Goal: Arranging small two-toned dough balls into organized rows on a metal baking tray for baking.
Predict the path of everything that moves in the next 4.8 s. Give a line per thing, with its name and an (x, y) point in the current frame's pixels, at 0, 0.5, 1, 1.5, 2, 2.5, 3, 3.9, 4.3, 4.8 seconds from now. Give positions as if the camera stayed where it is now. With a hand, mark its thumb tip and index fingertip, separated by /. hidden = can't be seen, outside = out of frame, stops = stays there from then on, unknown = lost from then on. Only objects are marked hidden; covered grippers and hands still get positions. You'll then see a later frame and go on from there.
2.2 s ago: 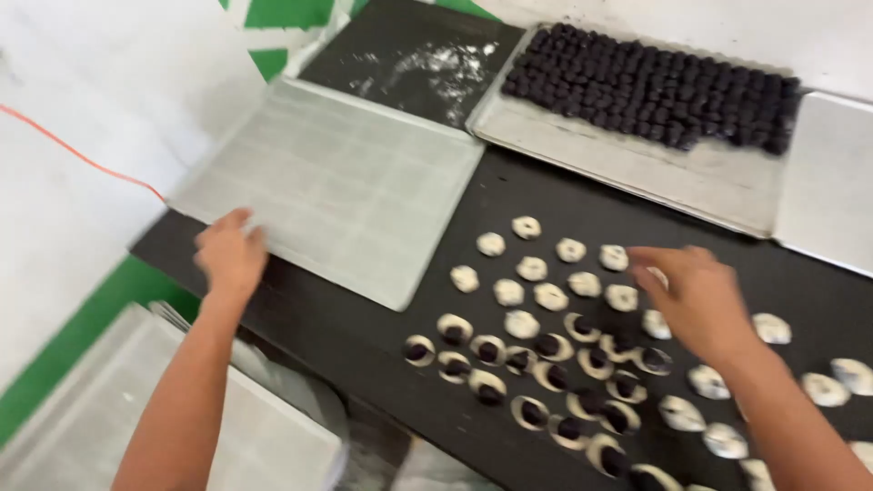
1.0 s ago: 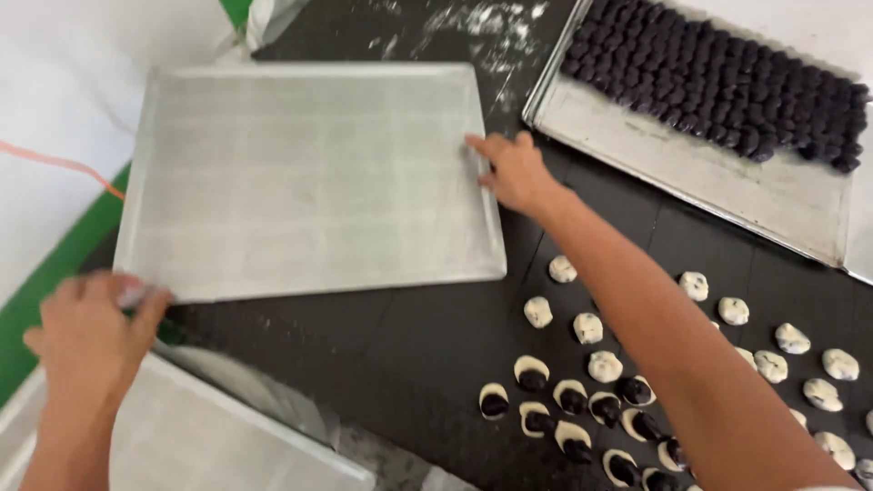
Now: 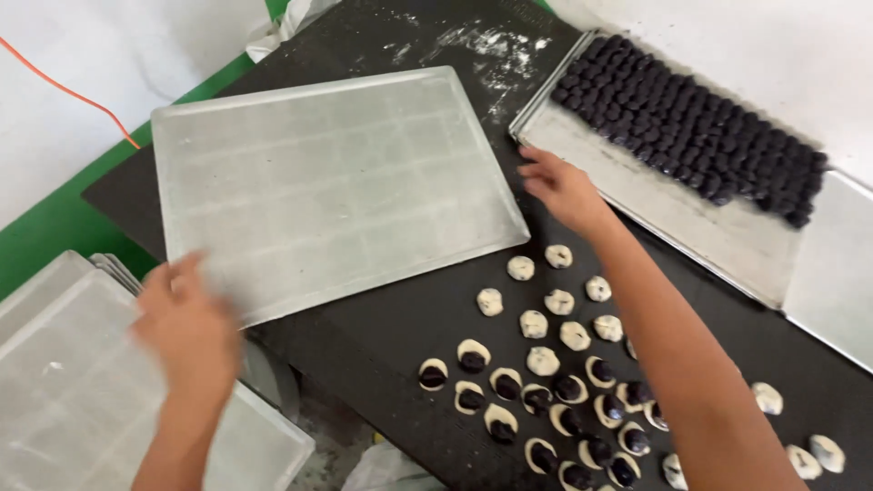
large metal baking tray: (334, 188) (334, 188) (340, 187) (348, 185) (359, 178) stops
two-toned dough ball: (558, 255) (558, 255) (559, 256) (561, 257) (562, 258) (569, 264) (524, 229) (521, 231) stops
two-toned dough ball: (520, 269) (520, 269) (520, 269) (520, 269) (520, 269) (532, 271) (500, 238) stops
left hand: (244, 289)/(234, 277) (528, 268)/(529, 251) (211, 285)/(186, 279) (198, 281)/(180, 272) (510, 272)/(513, 257) (544, 277)/(535, 265) (508, 235)/(500, 230) (504, 251)/(503, 216) (508, 246)/(508, 222) (506, 249)/(503, 225)
right hand: (525, 187)/(521, 154) (568, 250)/(563, 240) (513, 224)/(521, 204) (536, 225)/(535, 229) (564, 261)/(563, 249) (568, 268)/(569, 251) (526, 229)/(524, 217) (523, 244)/(515, 210) (519, 246)/(517, 220) (516, 242)/(515, 219)

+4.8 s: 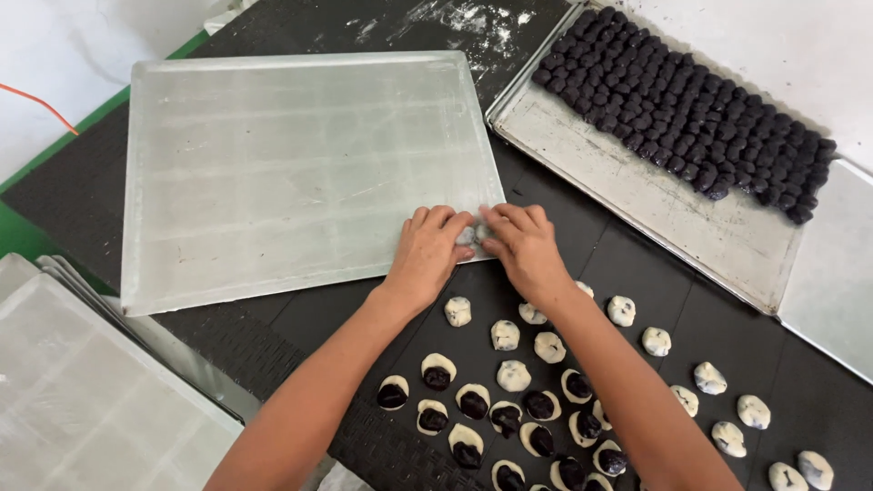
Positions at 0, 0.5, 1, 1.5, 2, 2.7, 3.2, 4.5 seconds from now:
two-toned dough ball: (505, 336) (505, 336) (505, 345) (503, 234) (417, 244) (429, 238) (424, 242) (433, 237)
two-toned dough ball: (458, 311) (458, 311) (464, 323) (431, 285) (399, 247) stops
left hand: (473, 251)/(470, 225) (436, 255)/(427, 218) (460, 326)/(454, 320) (453, 246)/(447, 215) (397, 232)/(408, 210) (406, 253)/(403, 230) (407, 253)/(405, 231) (541, 304)/(539, 300)
right hand: (484, 244)/(484, 218) (435, 288)/(451, 225) (503, 353)/(510, 337) (494, 254)/(492, 216) (452, 260)/(464, 213) (426, 230)/(436, 231) (428, 253)/(417, 232) (581, 304)/(579, 278)

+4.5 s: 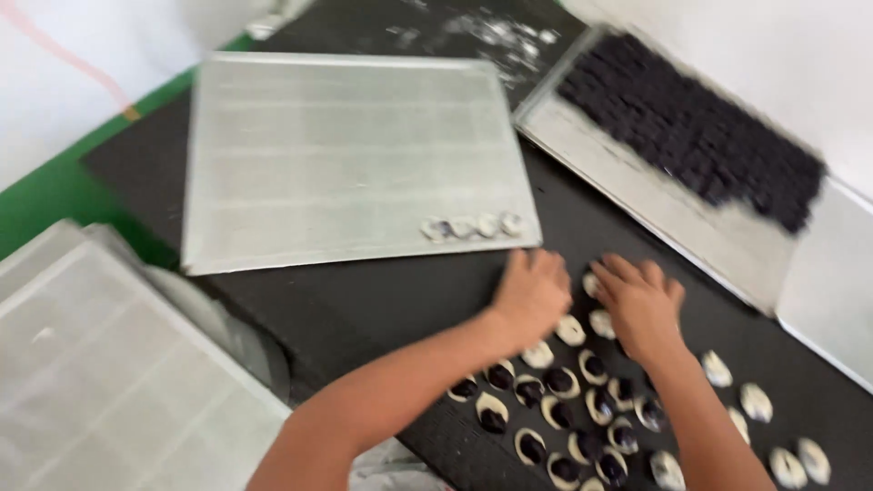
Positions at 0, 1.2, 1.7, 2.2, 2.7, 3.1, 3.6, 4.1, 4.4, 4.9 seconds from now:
two-toned dough ball: (593, 284) hidden (410, 236) (412, 238) (398, 233) (402, 232) stops
two-toned dough ball: (603, 323) (603, 323) (603, 323) (603, 323) (603, 323) (603, 323) (603, 323) (589, 322) (416, 243) (355, 232)
two-toned dough ball: (569, 329) (569, 329) (569, 329) (569, 329) (569, 329) (569, 329) (569, 334) (569, 339) (473, 301) (318, 239)
left hand: (565, 285)/(563, 282) (441, 240)/(419, 221) (372, 207)/(380, 192) (381, 227)/(367, 220) (383, 244)/(380, 220) (386, 245)/(383, 218) (483, 276)/(489, 261) (563, 339)/(559, 334) (350, 240)/(339, 218) (314, 236)/(309, 221)
right hand: (597, 294)/(595, 270) (464, 234)/(460, 212) (412, 256)/(425, 206) (402, 237)/(412, 229) (393, 244)/(390, 224) (364, 267)/(387, 215) (503, 266)/(503, 229) (591, 325)/(601, 323) (402, 250)/(404, 237) (344, 227)/(345, 215)

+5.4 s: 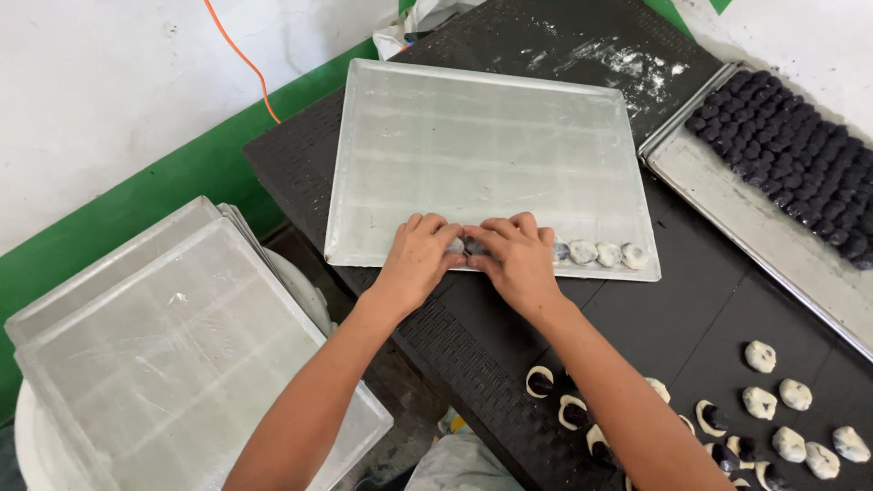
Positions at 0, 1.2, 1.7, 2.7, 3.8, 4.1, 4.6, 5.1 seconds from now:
two-toned dough ball: (760, 356) (760, 356) (760, 356) (760, 356) (769, 357) (772, 357) (590, 287) (416, 220)
two-toned dough ball: (656, 390) (656, 390) (656, 390) (656, 390) (656, 390) (594, 354) (491, 295) (388, 236)
left hand: (462, 256)/(461, 236) (444, 243)/(448, 216) (423, 239)/(430, 217) (419, 241)/(419, 218) (673, 374)/(681, 352) (680, 405)/(678, 399) (412, 230)/(406, 212) (397, 232)/(386, 223)
right hand: (471, 262)/(470, 232) (566, 265)/(554, 229) (590, 287)/(626, 234) (477, 300)/(506, 237) (744, 325)/(738, 307) (765, 356)/(779, 354) (452, 230)/(449, 212) (408, 218)/(416, 204)

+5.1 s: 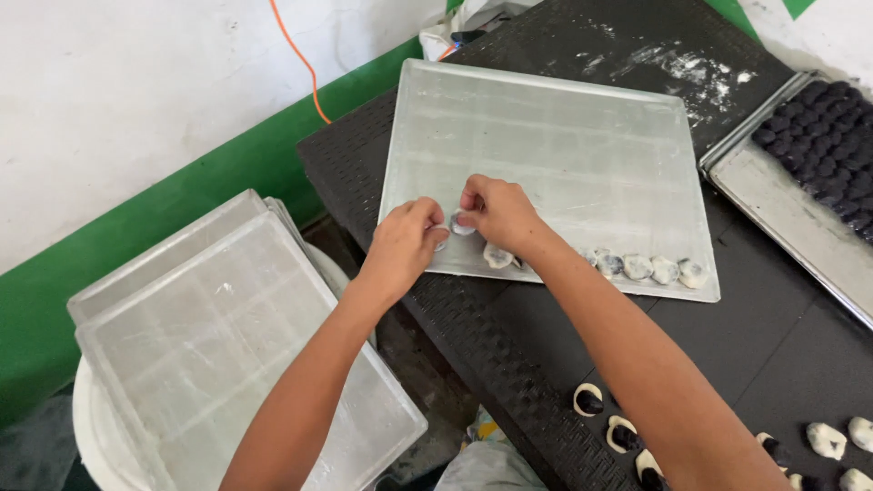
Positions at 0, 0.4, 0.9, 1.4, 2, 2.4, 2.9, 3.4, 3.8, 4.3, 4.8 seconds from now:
two-toned dough ball: (464, 222) (465, 241) (470, 247) hidden hidden hidden hidden hidden hidden (475, 246) (475, 246)
two-toned dough ball: (862, 432) (862, 432) (862, 432) (862, 432) (862, 432) (862, 432) (721, 366) (573, 296) (403, 237) (409, 239) (415, 241)
left hand: (448, 234)/(438, 224) (454, 259)/(450, 224) (461, 254)/(456, 232) (430, 231)/(445, 214) (464, 253)/(467, 248) (417, 252)/(430, 231) (456, 234)/(448, 210) (394, 227)/(391, 201) (407, 240)/(412, 221) (421, 247)/(423, 224) (425, 255)/(429, 222)
right hand: (457, 220)/(465, 207) (464, 248)/(463, 231) (464, 261)/(472, 237) (412, 312)/(443, 237) (484, 280)/(491, 240) (437, 309)/(471, 232) outside (570, 306)/(572, 286) (445, 234)/(440, 228) (504, 238)/(499, 230) (433, 272)/(445, 229)

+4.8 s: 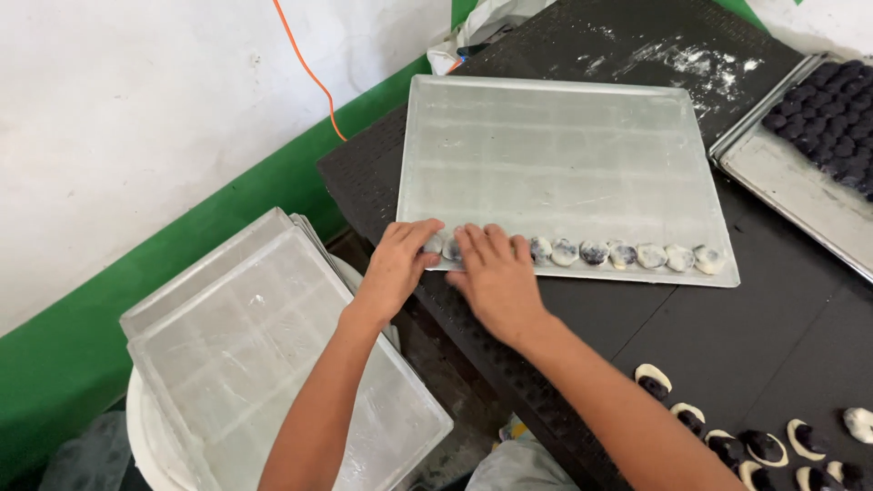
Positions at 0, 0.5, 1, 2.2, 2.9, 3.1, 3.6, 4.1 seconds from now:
left hand: (440, 258)/(443, 226) (400, 221)/(407, 198) (413, 228)/(416, 212) (401, 234)/(406, 213) (442, 259)/(439, 235) (423, 252)/(422, 215) (506, 247)/(516, 207) outside
right hand: (449, 273)/(458, 232) (441, 287)/(460, 224) (646, 301)/(681, 245) (470, 313)/(503, 241) (429, 304)/(453, 239) (420, 308)/(452, 238) (433, 293)/(452, 235) outside

